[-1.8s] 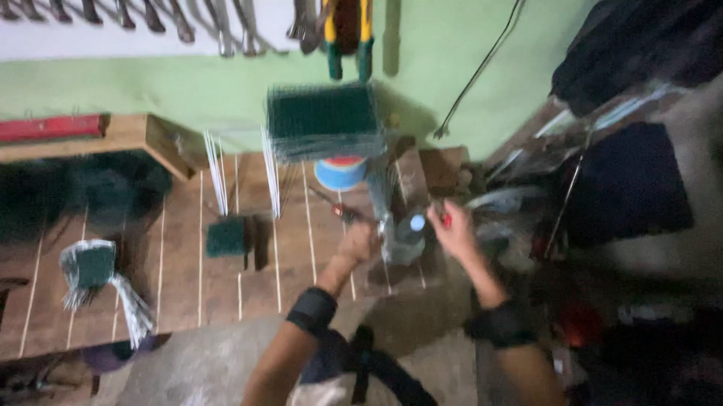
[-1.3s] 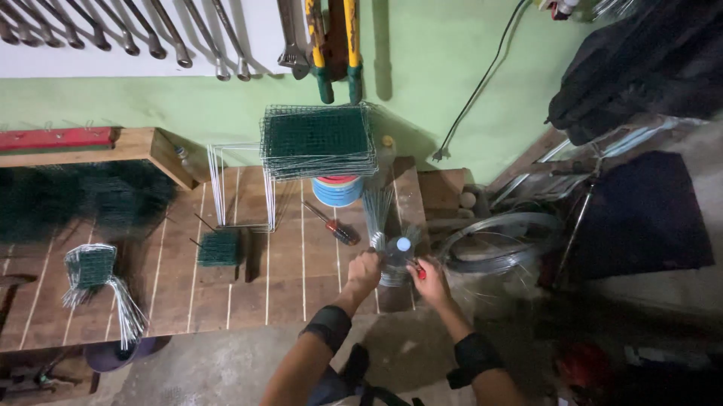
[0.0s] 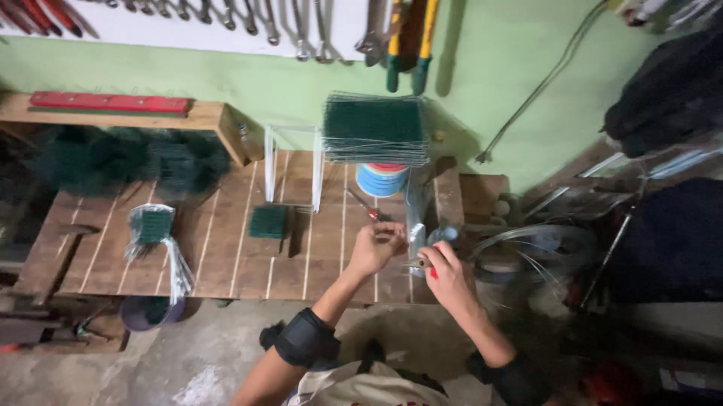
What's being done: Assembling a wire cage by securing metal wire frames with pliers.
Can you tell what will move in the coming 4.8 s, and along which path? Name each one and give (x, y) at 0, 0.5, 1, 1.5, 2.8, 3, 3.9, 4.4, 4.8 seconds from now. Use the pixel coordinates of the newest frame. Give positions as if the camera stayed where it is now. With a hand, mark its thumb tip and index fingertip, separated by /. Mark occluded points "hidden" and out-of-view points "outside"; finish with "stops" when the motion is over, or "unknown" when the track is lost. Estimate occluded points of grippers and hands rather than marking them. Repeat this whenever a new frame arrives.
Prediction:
red-handled needle-nose pliers: (430, 268) (452, 269) (447, 227) (460, 214) (530, 197) (545, 184) (527, 191) (522, 193) (518, 191)
bent silver wire frame: (407, 235) (413, 192) (392, 150) (394, 154) (410, 141) (419, 141) (463, 168) (463, 176) (461, 175)
small green wire mesh square: hidden hidden hidden (439, 213) (497, 174) (505, 152) (483, 167) (477, 166) (474, 167)
left hand: (401, 236)/(403, 230) (396, 220)/(399, 213) (382, 197)/(383, 187) (386, 199)/(386, 188) (399, 179)/(399, 164) (413, 175)/(414, 154) (440, 186)/(448, 169) (452, 203)/(452, 165) (450, 199)/(445, 160)
right hand: (425, 263)/(422, 251) (430, 261)/(434, 246) (430, 244)/(438, 211) (449, 235)/(446, 202) (501, 188)/(512, 184) (517, 174)/(522, 178) (512, 184)/(520, 168) (505, 180)/(508, 176) (501, 179)/(507, 165)

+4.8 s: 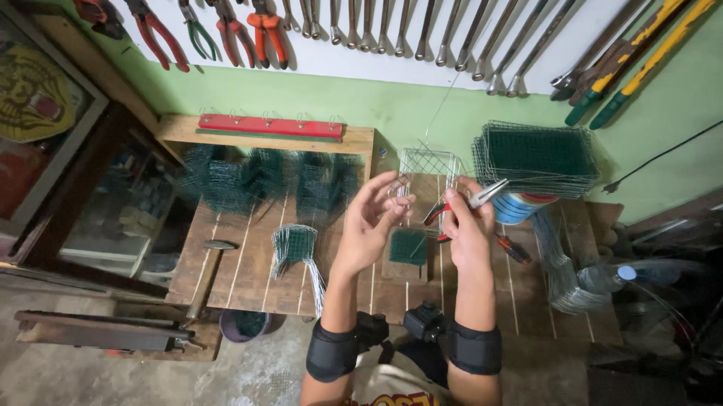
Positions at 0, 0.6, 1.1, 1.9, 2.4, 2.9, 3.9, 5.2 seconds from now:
red-handled needle-nose pliers: (469, 204) (465, 202) (450, 203) (452, 203) (457, 201) (450, 204) (451, 205) (471, 216)
small green wire mesh square: (425, 180) (422, 178) (414, 173) (412, 177) (413, 180) (408, 179) (408, 180) (411, 186)
left hand: (401, 208)/(395, 173) (392, 196)/(384, 163) (375, 187)/(375, 165) (410, 206)/(402, 182) (403, 218)/(402, 179) (382, 204)/(380, 181) (406, 215)/(399, 175) (408, 219)/(398, 170)
right hand: (452, 193)/(458, 181) (446, 195)/(448, 188) (433, 199)/(437, 194) (440, 193)/(432, 190) (445, 192)/(436, 189) (438, 194)/(427, 197) (439, 195)/(430, 196) (458, 208)/(456, 190)

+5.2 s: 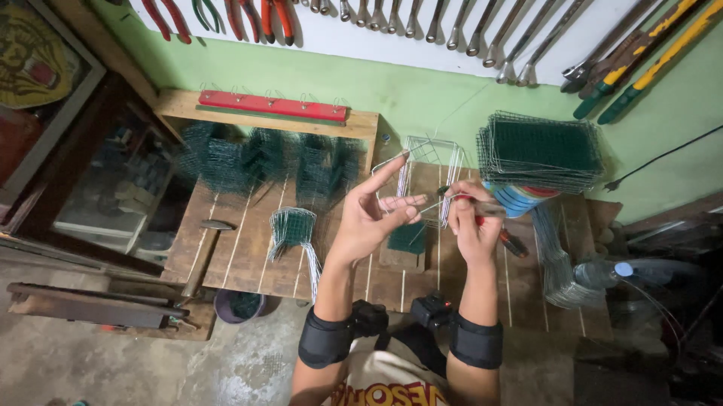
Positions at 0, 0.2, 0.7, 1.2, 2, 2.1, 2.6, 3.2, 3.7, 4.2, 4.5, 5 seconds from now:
red-handled needle-nose pliers: (474, 209) (475, 212) (480, 217) (483, 221) (481, 221) (479, 218) (466, 207) (438, 189) (437, 189) (439, 189) (440, 189) (446, 194)
bent silver wire frame: (407, 183) (407, 185) (409, 187) (410, 189) (407, 188) (407, 186) (400, 180) (393, 171) (393, 172) (393, 173) (395, 174) (400, 176)
small green wire mesh square: (416, 175) (416, 177) (418, 180) (419, 183) (416, 182) (415, 179) (406, 175) (396, 173) (395, 174) (397, 175) stops
left hand: (411, 209)/(403, 158) (412, 214)/(403, 161) (413, 218)/(407, 163) (414, 220)/(408, 166) (410, 221)/(406, 166) (409, 219)/(400, 163) (403, 211)/(396, 165) (391, 203)/(379, 163) (392, 203)/(383, 167) (392, 203)/(384, 166) (395, 204)/(386, 165) (398, 208)/(386, 162)
right hand: (462, 200)/(460, 181) (463, 205)/(454, 194) (464, 208)/(457, 199) (463, 208)/(458, 201) (459, 207)/(457, 204) (456, 204)/(455, 199) (452, 200)/(453, 195) (434, 196)/(428, 193) (435, 193)/(433, 191) (438, 191)/(433, 192) (438, 192)/(435, 193) (441, 196)/(441, 200)

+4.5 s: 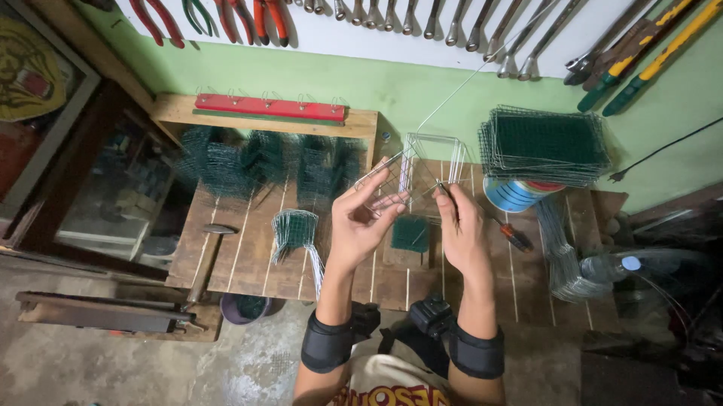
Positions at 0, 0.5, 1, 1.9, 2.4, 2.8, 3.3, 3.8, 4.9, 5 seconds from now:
red-handled needle-nose pliers: (444, 191) (451, 196) (457, 202) (481, 177) (451, 189) (448, 188) (451, 196) (456, 203) stops
bent silver wire frame: (398, 177) (402, 180) (408, 185) (402, 187) (406, 180) (406, 181) (402, 183) (401, 181) (408, 192) (409, 191)
small green wire mesh square: (401, 179) (405, 181) (410, 187) (406, 187) (406, 189) (406, 189) (403, 189) (403, 187) (412, 195) (414, 194)
left hand: (398, 208)/(388, 169) (402, 212)/(388, 166) (406, 220)/(389, 166) (405, 221)/(383, 167) (400, 216)/(391, 189) (402, 218)/(394, 193) (404, 221)/(382, 184) (402, 225)/(378, 171) (412, 229)/(393, 170) (414, 229)/(396, 169)
right hand: (442, 194)/(439, 194) (445, 199)/(445, 202) (452, 201)/(452, 192) (446, 208)/(464, 180) (449, 194)/(447, 205) (446, 192)/(446, 200) (450, 199)/(448, 210) (455, 209)/(454, 198) (469, 216)/(446, 199) (470, 214)/(447, 198)

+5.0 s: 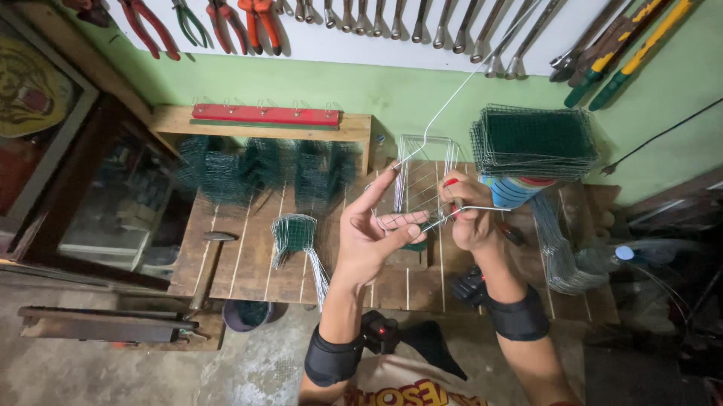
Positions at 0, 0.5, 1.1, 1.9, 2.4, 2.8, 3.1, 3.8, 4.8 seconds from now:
red-handled needle-nose pliers: (455, 198) (443, 202) (485, 205) (516, 196) (504, 204) (520, 194) (521, 194) (532, 186) (539, 193)
bent silver wire frame: (407, 192) (394, 179) (431, 174) (461, 203) (460, 201) (457, 193) (461, 190) (460, 195) (476, 195)
small green wire mesh square: (411, 194) (397, 182) (434, 172) (467, 194) (465, 188) (467, 181) (473, 179) (479, 181) (489, 173)
left hand: (413, 229)/(393, 170) (403, 215)/(377, 162) (439, 213)/(417, 162) (439, 201)/(438, 182) (445, 205)/(427, 171) (463, 204)/(431, 159) (467, 200)/(447, 167) (461, 191)/(449, 175) (471, 196)/(463, 185)
right hand: (468, 212)/(444, 197) (445, 210)/(436, 191) (484, 194)/(478, 189) (499, 190)/(495, 194) (501, 184)/(495, 185) (503, 185)/(500, 171) (517, 179)/(507, 169) (524, 172)/(519, 161) (531, 176)/(532, 165)

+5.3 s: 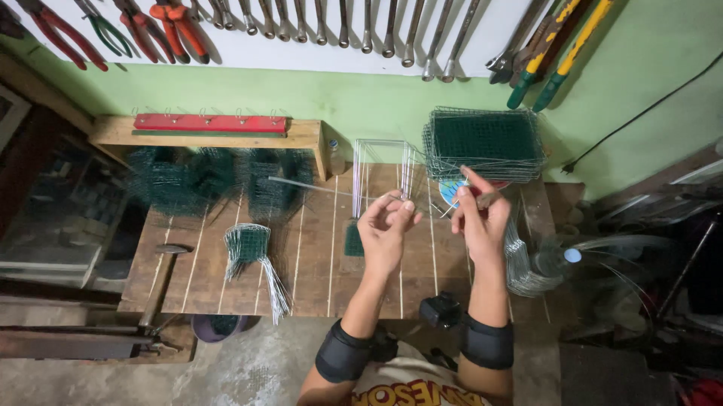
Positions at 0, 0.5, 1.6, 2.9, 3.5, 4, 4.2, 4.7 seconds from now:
red-handled needle-nose pliers: (474, 204) (473, 202) (457, 203) (454, 203) (459, 203) (464, 201) stops
small green wire mesh square: (426, 180) (426, 175) (419, 169) (412, 178) (409, 177) (408, 180) (407, 185) (403, 189)
left hand: (407, 205)/(401, 193) (401, 203)/(392, 191) (391, 202)/(401, 191) (389, 210)/(395, 199) (397, 211)/(398, 191) (394, 212)/(391, 174) (387, 203)/(388, 175) (399, 215)/(384, 199)
right hand: (463, 187)/(463, 169) (464, 191)/(461, 173) (448, 197)/(442, 195) (446, 194)/(442, 203) (456, 193)/(439, 179) (445, 193)/(442, 183) stops

